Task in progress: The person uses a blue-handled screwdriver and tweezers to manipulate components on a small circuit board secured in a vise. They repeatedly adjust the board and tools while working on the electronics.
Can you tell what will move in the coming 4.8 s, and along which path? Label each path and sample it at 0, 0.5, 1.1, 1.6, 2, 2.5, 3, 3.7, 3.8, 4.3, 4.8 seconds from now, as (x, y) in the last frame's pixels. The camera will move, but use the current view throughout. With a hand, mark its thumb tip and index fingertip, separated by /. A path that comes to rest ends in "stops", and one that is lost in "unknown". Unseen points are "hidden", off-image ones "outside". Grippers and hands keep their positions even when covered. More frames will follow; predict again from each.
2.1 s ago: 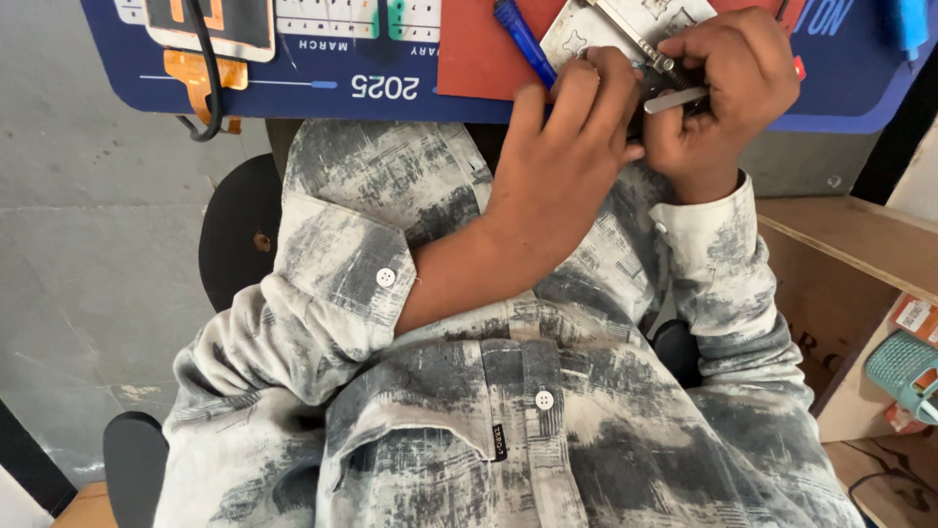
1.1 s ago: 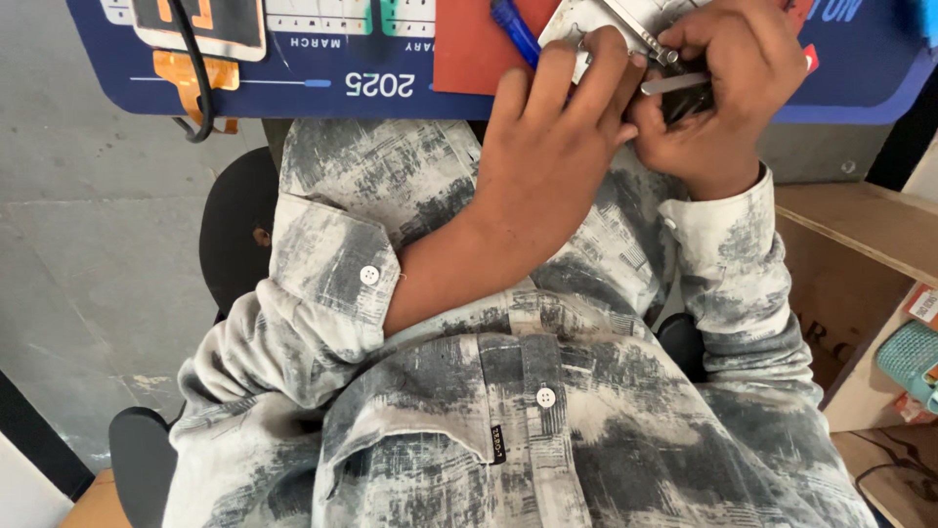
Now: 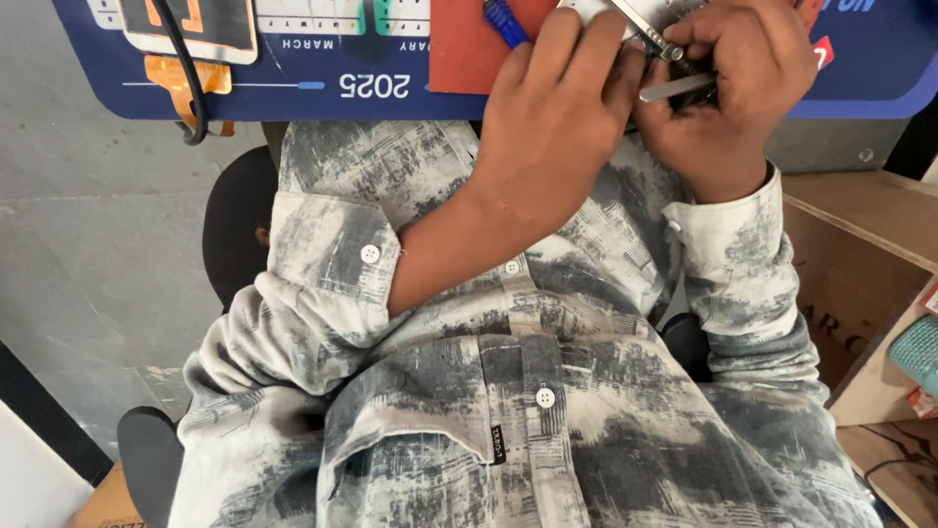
metal tweezers: (684, 85) (682, 95) (693, 102) (690, 118) (688, 123) stops
left hand: (603, 102)/(625, 43) (600, 102)/(614, 51) (627, 109)/(643, 55) (628, 124)/(646, 75) (624, 123)/(635, 78) (620, 123)/(626, 95) (618, 127)/(627, 108) stops
right hand: (658, 54)/(684, 41) (661, 53)/(682, 39) (674, 64)/(695, 41) (676, 82)/(696, 62) (679, 82)/(697, 67) (670, 79)/(689, 68) (663, 72)/(690, 65) (664, 77)/(688, 61) (666, 79)/(684, 53) (660, 74)/(687, 57) (667, 72)/(683, 50)

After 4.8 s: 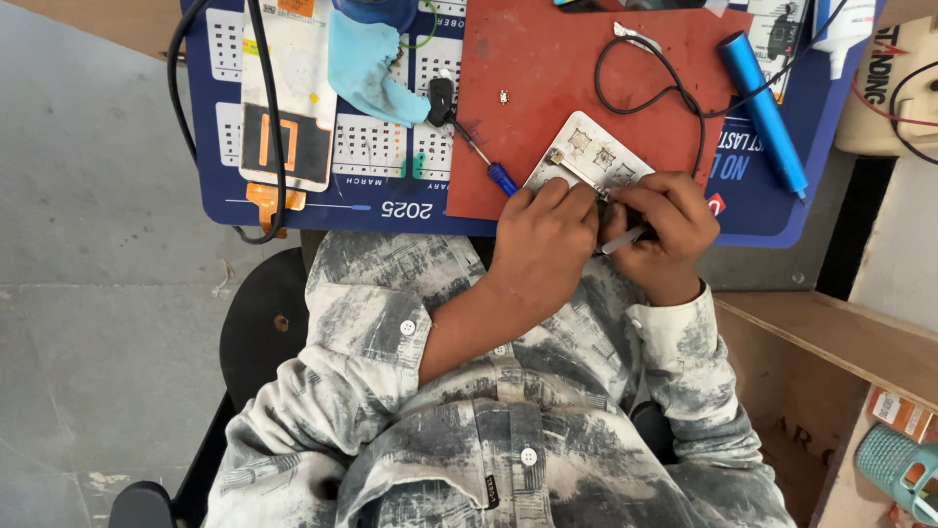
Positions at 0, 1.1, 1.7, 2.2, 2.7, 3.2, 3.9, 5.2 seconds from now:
metal tweezers: (629, 236) (630, 234) (625, 238) (629, 230) (622, 223) (622, 223) (614, 227) (779, 287)
left hand: (580, 234)/(584, 224) (575, 229)/(579, 221) (575, 227)/(580, 218) (556, 220)/(564, 209) (571, 219)/(572, 216) (574, 216)/(576, 214) (572, 216)/(576, 213) (540, 239)/(572, 186)
right hand: (614, 201)/(623, 188) (615, 200)/(623, 190) (616, 198)/(631, 202) (616, 198)/(626, 196) (611, 209)/(617, 189) (603, 212)/(619, 189) (606, 212)/(618, 194) (800, 290)/(736, 240)

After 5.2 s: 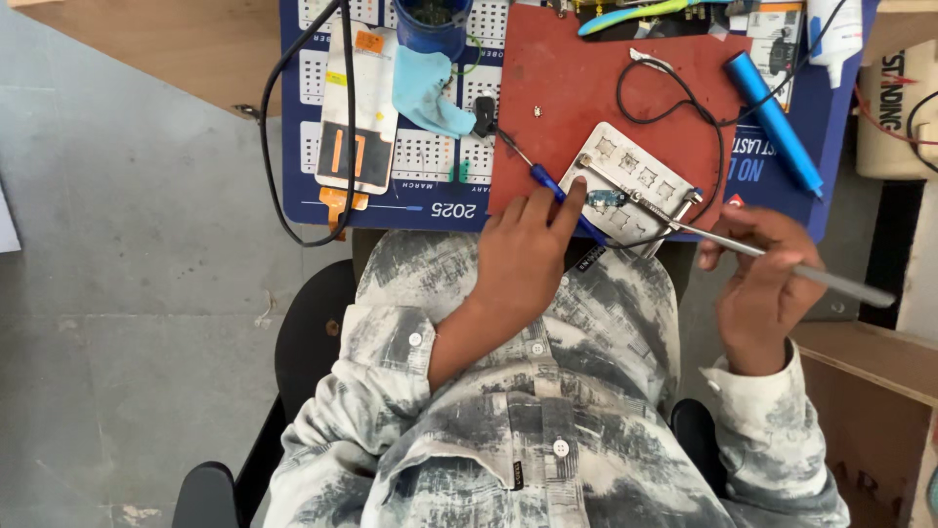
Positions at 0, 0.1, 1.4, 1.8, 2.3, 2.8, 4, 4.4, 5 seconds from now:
metal tweezers: (769, 258) (762, 265) (533, 276) (474, 252) (459, 224) (466, 222) (462, 226) (470, 223) (443, 200)
blue-handled corded soldering iron: (551, 185) (551, 185) (551, 185) (551, 185) (547, 181) (559, 201) (549, 220) (553, 220) (575, 219)
left hand: (551, 234)/(576, 184) (554, 237)/(578, 188) (532, 295)/(538, 264) (482, 260)/(486, 246) (455, 232)/(452, 219) (462, 233)/(459, 224) (459, 235)/(458, 221) (463, 238)/(463, 230) (428, 222)/(426, 206)
right hand: (786, 254)/(728, 223) (772, 262)/(723, 225) (538, 304)/(558, 293) (557, 221)/(571, 203) (575, 219)/(566, 182) (586, 231)/(579, 209) (578, 263)/(563, 233) (569, 249)/(572, 244) (589, 240)/(595, 222)

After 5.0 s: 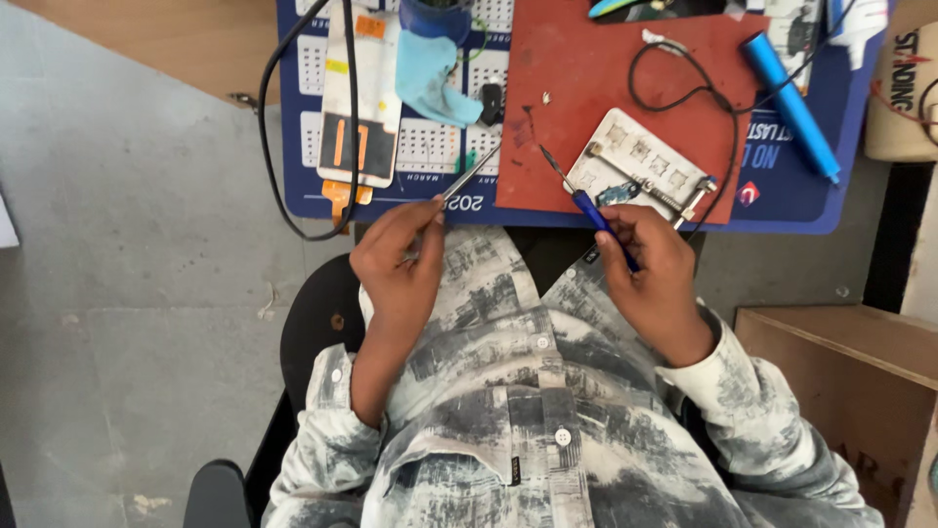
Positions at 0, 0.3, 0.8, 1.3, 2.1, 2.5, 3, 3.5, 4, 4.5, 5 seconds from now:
blue-handled corded soldering iron: (589, 210) (608, 194) (567, 187) (544, 189) (551, 170) (552, 163) (558, 182) (584, 208) (578, 209) stops
small silver scalpel blade: (664, 41) (664, 41) (664, 41) (664, 41) (664, 41) (655, 67) (643, 102) (625, 171) (629, 150) (637, 142) (642, 143)
left hand: (437, 213)/(435, 196) (433, 209)/(436, 188) (579, 197)/(584, 187) (562, 199)/(565, 216) (567, 185)/(549, 200) (565, 183)/(545, 167) (572, 209)/(547, 171) (586, 230)/(564, 236) (577, 223)/(556, 246) stops
right hand: (601, 231)/(607, 213) (627, 226)/(627, 208) (587, 218)/(606, 199) (635, 33)/(650, 25) (672, 90)/(687, 82) (645, 41)/(649, 37) (668, 110)/(692, 121) (640, 179)/(647, 172) (637, 166)/(644, 161) (644, 162)/(649, 159) (649, 156)/(653, 151)

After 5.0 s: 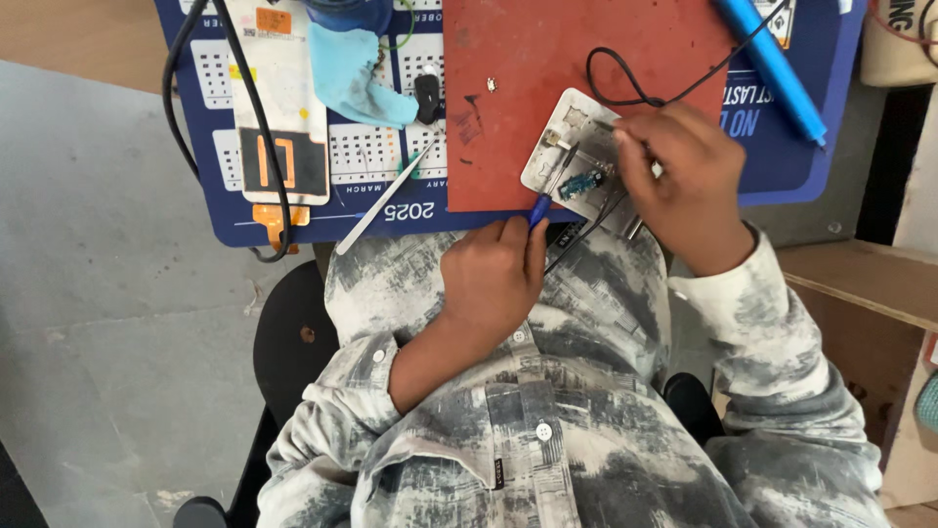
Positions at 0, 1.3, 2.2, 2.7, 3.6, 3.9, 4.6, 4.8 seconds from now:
small silver scalpel blade: (604, 125) (587, 140) (599, 117) (601, 128) (613, 124) (612, 127) (603, 134) (578, 157)
left hand: (544, 225)/(522, 244) (541, 228)/(519, 254) (535, 218)/(519, 260) (525, 208)/(525, 263) (518, 202)/(522, 253) stops
right hand: (614, 138)/(617, 134) (607, 135)/(609, 130) (611, 134)/(617, 134) (611, 139)/(617, 135) (612, 144)/(618, 136) (610, 151)/(615, 146) (604, 159)/(610, 151) (588, 185)/(594, 174)

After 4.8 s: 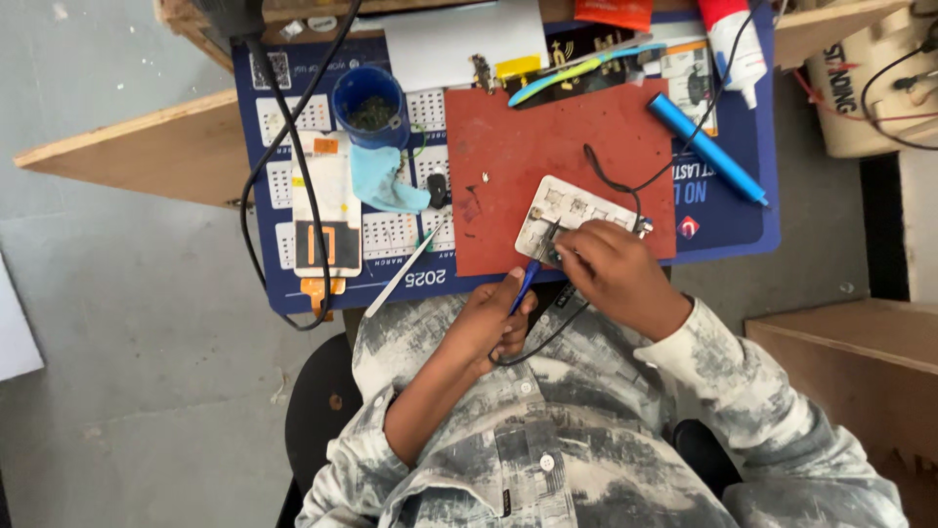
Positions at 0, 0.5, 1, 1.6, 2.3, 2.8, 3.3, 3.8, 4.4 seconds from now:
left hand: (516, 269)/(520, 311) (518, 271)/(521, 314) (520, 269)/(524, 312) (519, 269)/(522, 311) (528, 277)/(527, 318) (532, 280)/(527, 314) stops
right hand: (564, 248)/(567, 239) (566, 248)/(567, 238) (559, 246)/(563, 240) (564, 241)/(569, 238) (569, 236)/(573, 236) (562, 245)/(565, 241) (574, 240)/(576, 236) (578, 224)/(581, 221) (576, 218)/(577, 214)

